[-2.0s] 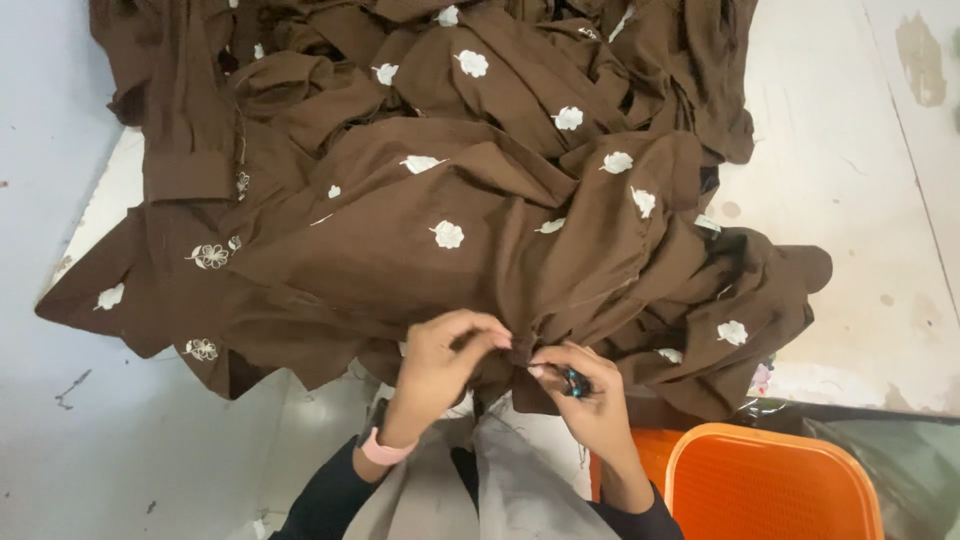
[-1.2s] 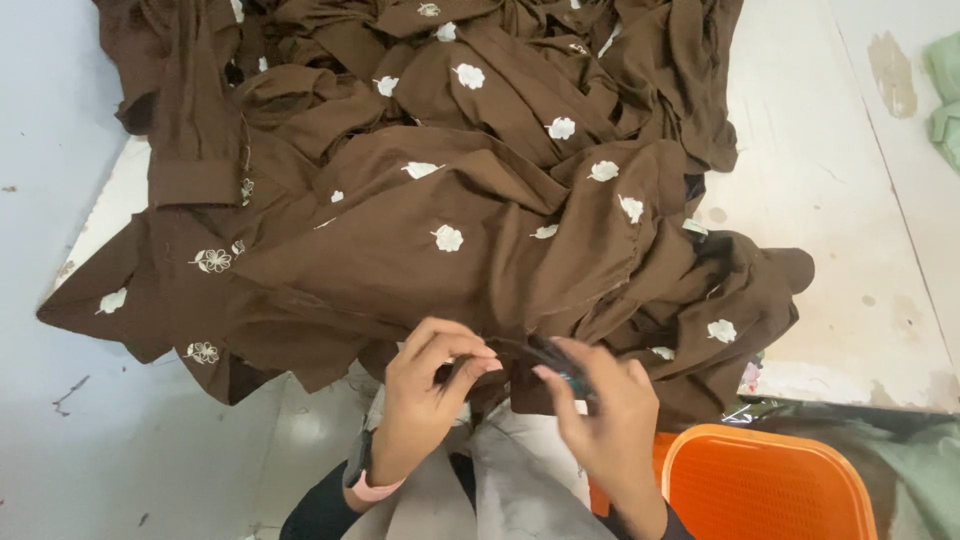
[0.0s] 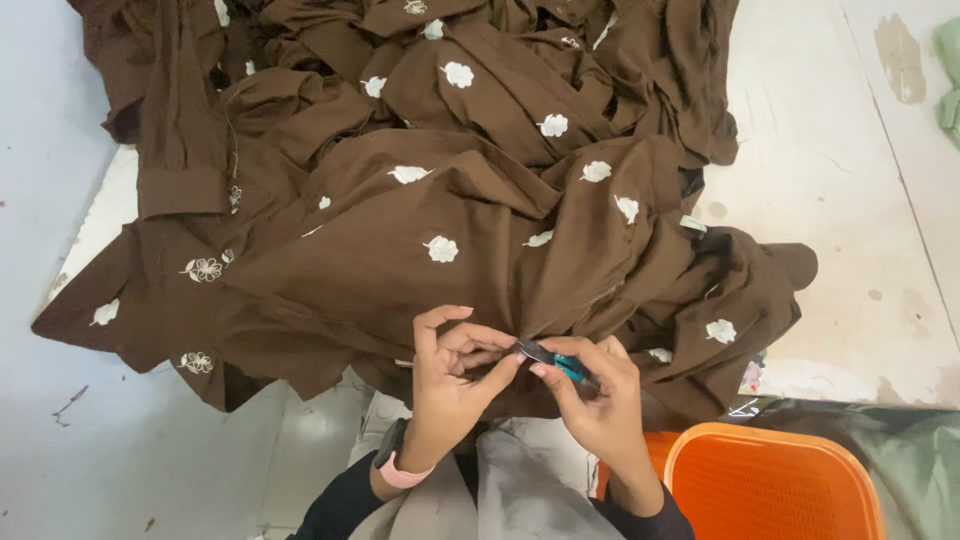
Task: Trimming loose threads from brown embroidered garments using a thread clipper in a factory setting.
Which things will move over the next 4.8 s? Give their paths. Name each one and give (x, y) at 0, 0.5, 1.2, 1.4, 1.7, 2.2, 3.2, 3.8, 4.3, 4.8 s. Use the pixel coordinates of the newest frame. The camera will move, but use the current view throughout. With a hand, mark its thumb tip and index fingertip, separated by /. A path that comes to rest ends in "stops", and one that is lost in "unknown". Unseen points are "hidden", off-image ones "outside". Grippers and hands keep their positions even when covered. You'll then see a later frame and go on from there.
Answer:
black and teal thread clipper: (554, 361) (578, 363) (537, 351) (536, 352) (644, 347) (596, 322) (531, 349) (496, 337) (513, 356) (575, 254)
brown shirt with white embroidered flowers: (495, 270) (495, 270) (494, 269) (494, 272) (481, 266) (443, 268) (457, 274) (461, 279) (461, 279) (475, 289)
left hand: (518, 361)/(472, 318) (512, 350)/(474, 301) (497, 349)/(455, 283) (498, 350)/(456, 286) (298, 252)/(219, 221) (240, 257)/(202, 250) (469, 360)/(472, 364) (458, 418)/(451, 442) (246, 526)/outside (307, 388)/(315, 370)
right hand: (538, 365)/(538, 355) (529, 363)/(547, 328) (531, 349)/(532, 337) (537, 344)/(532, 342) (603, 333)/(631, 311) (548, 303)/(555, 300) (520, 346)/(532, 336) (498, 333)/(505, 329) (500, 349)/(514, 336) (540, 251)/(564, 244)

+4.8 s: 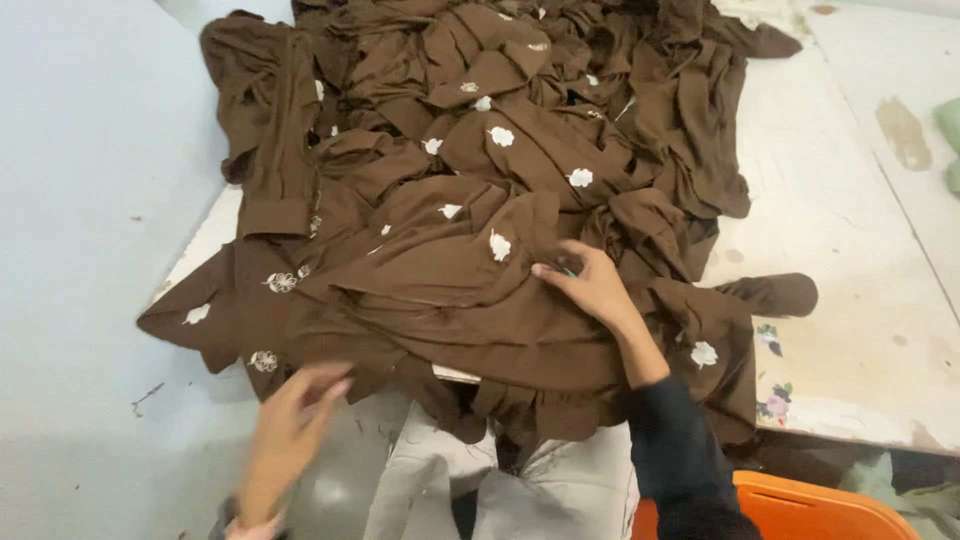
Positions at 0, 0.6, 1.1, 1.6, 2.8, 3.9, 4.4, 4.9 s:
black and teal thread clipper: (569, 267) (831, 170) (621, 271) (579, 365) (576, 452) (564, 374) (570, 377) (618, 387)
brown shirt with white embroidered flowers: (487, 300) (548, 272) (501, 321) (503, 330) (502, 327) (496, 341) stops
left hand: (341, 395)/(348, 382) (388, 278)/(390, 263) (451, 335)/(440, 306) (478, 353)/(477, 351) (469, 357)/(474, 354) outside/(383, 518) unknown
right hand: (539, 265)/(559, 260) (731, 147)/(743, 127) (595, 269)/(613, 253) (566, 346)/(572, 331) (531, 447)/(535, 427) (544, 374)/(561, 360) (552, 372)/(570, 360) (584, 362)/(584, 364)

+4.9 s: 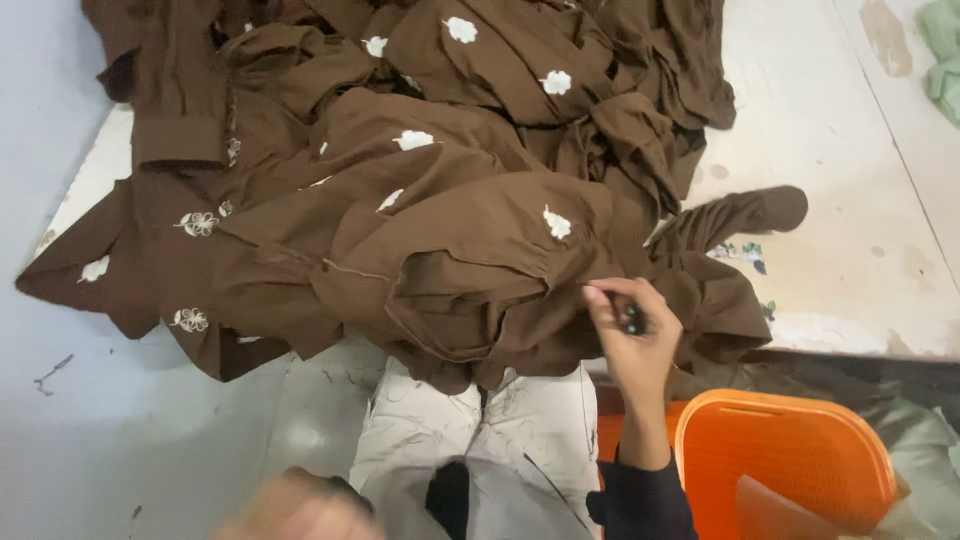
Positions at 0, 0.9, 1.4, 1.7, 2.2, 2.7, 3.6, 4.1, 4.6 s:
black and teal thread clipper: (630, 316) (596, 356) (616, 376) (618, 376) (532, 429) (562, 363) (652, 349) (887, 368) hidden
brown shirt with white embroidered flowers: (487, 262) (510, 260) (513, 261) (506, 268) (501, 266) (503, 266) (517, 266) (574, 294) (577, 263)
left hand: outside/(279, 515) (543, 285)/(525, 268) (527, 334)/(531, 347) outside outside (485, 364)/(491, 330) (479, 344)/(479, 330) (427, 332)/(422, 261) (42, 129)/(128, 65)
right hand: (591, 290)/(591, 292) (548, 325)/(556, 308) (588, 350)/(571, 356) (595, 346)/(579, 353) (496, 436)/(485, 413) (523, 341)/(520, 337) (625, 321)/(624, 309) (826, 305)/(816, 302) unknown

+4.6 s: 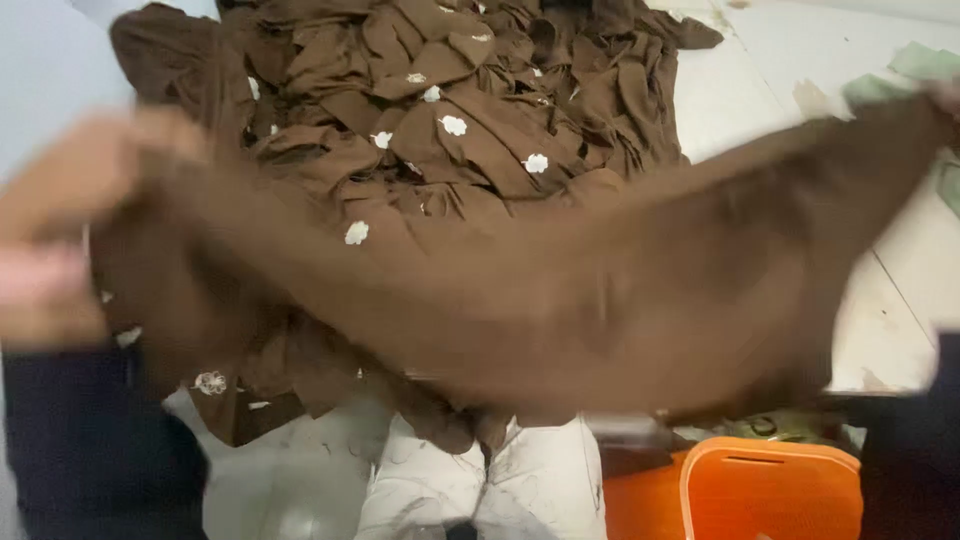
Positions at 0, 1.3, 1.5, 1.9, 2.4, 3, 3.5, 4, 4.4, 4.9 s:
black and teal thread clipper: hidden hidden hidden (583, 418) (649, 456) (616, 463) (582, 368) (592, 377) (599, 412) (575, 450)
brown shirt with white embroidered flowers: (555, 307) (525, 253) (554, 286) (534, 265) (549, 271) (592, 273) (590, 272) (589, 281) stops
left hand: (132, 216)/(194, 166) (411, 481)/(428, 466) outside/(499, 536) (376, 338)/(351, 322) (461, 398)/(429, 393) (499, 391)/(488, 368) (478, 414)/(486, 412) (445, 457)/(449, 464) (302, 498)/(283, 477) (388, 347)/(393, 345)

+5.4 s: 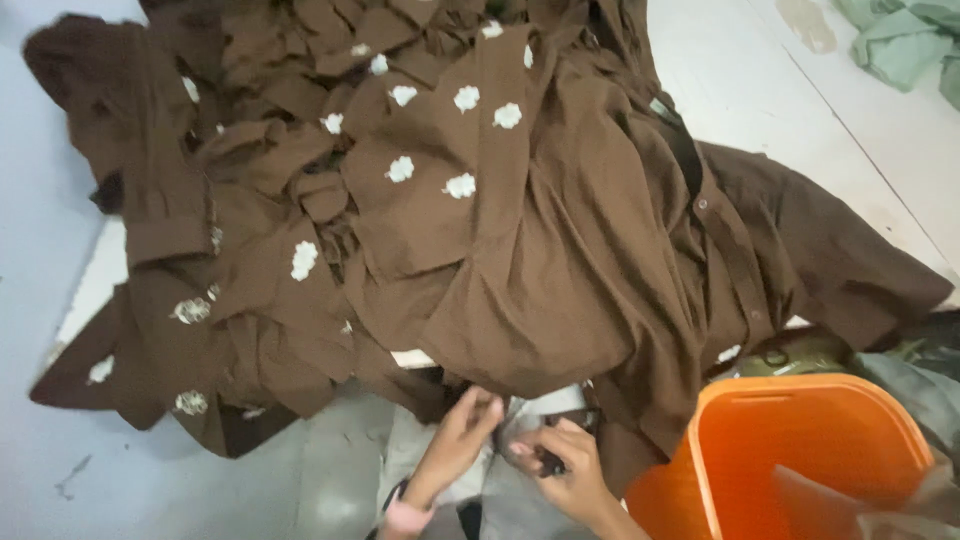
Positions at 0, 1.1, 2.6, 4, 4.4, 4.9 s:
black and teal thread clipper: (550, 462) (598, 437) (492, 416) (494, 403) stops
brown shirt with white embroidered flowers: (578, 240) (539, 247) (533, 242) stops
left hand: (497, 407)/(492, 406) (244, 108)/(247, 110) (437, 406)/(415, 382) (449, 396)/(431, 371) stops
right hand: (519, 446)/(523, 455) (566, 417)/(564, 422) (465, 413)/(468, 390) (487, 401)/(490, 391) stops

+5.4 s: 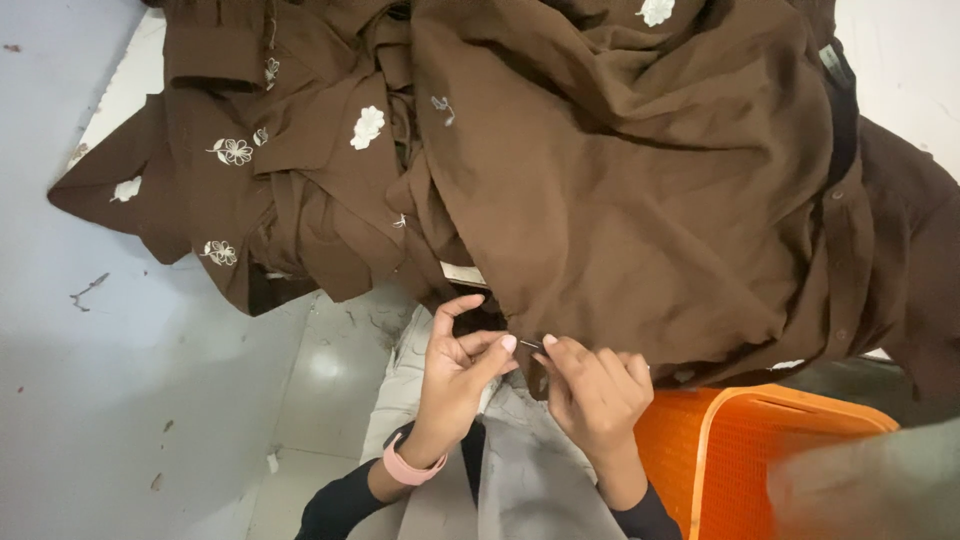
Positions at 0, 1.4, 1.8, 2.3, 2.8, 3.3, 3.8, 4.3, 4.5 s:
black and teal thread clipper: (537, 348) (577, 356) (545, 393) (650, 411) (587, 302) (633, 217) (560, 281) (552, 303) (554, 305)
brown shirt with white embroidered flowers: (645, 187) (654, 195) (655, 196) (649, 208) (662, 204) (692, 210) (669, 202) stops
left hand: (509, 340)/(485, 304) (503, 327)/(477, 296) (494, 325)/(469, 299) (439, 292)/(419, 287) (538, 332)/(488, 303) (529, 311)/(508, 341) (535, 331)/(522, 254) (550, 350)/(536, 273) (554, 354)/(539, 270)
right hand: (549, 351)/(551, 343) (532, 341)/(542, 310) (537, 378)/(530, 358) (634, 385)/(627, 382) (531, 279)/(541, 274) (562, 158)/(580, 157) (564, 276)/(570, 257) (558, 302)/(559, 291) (561, 303)/(561, 294)

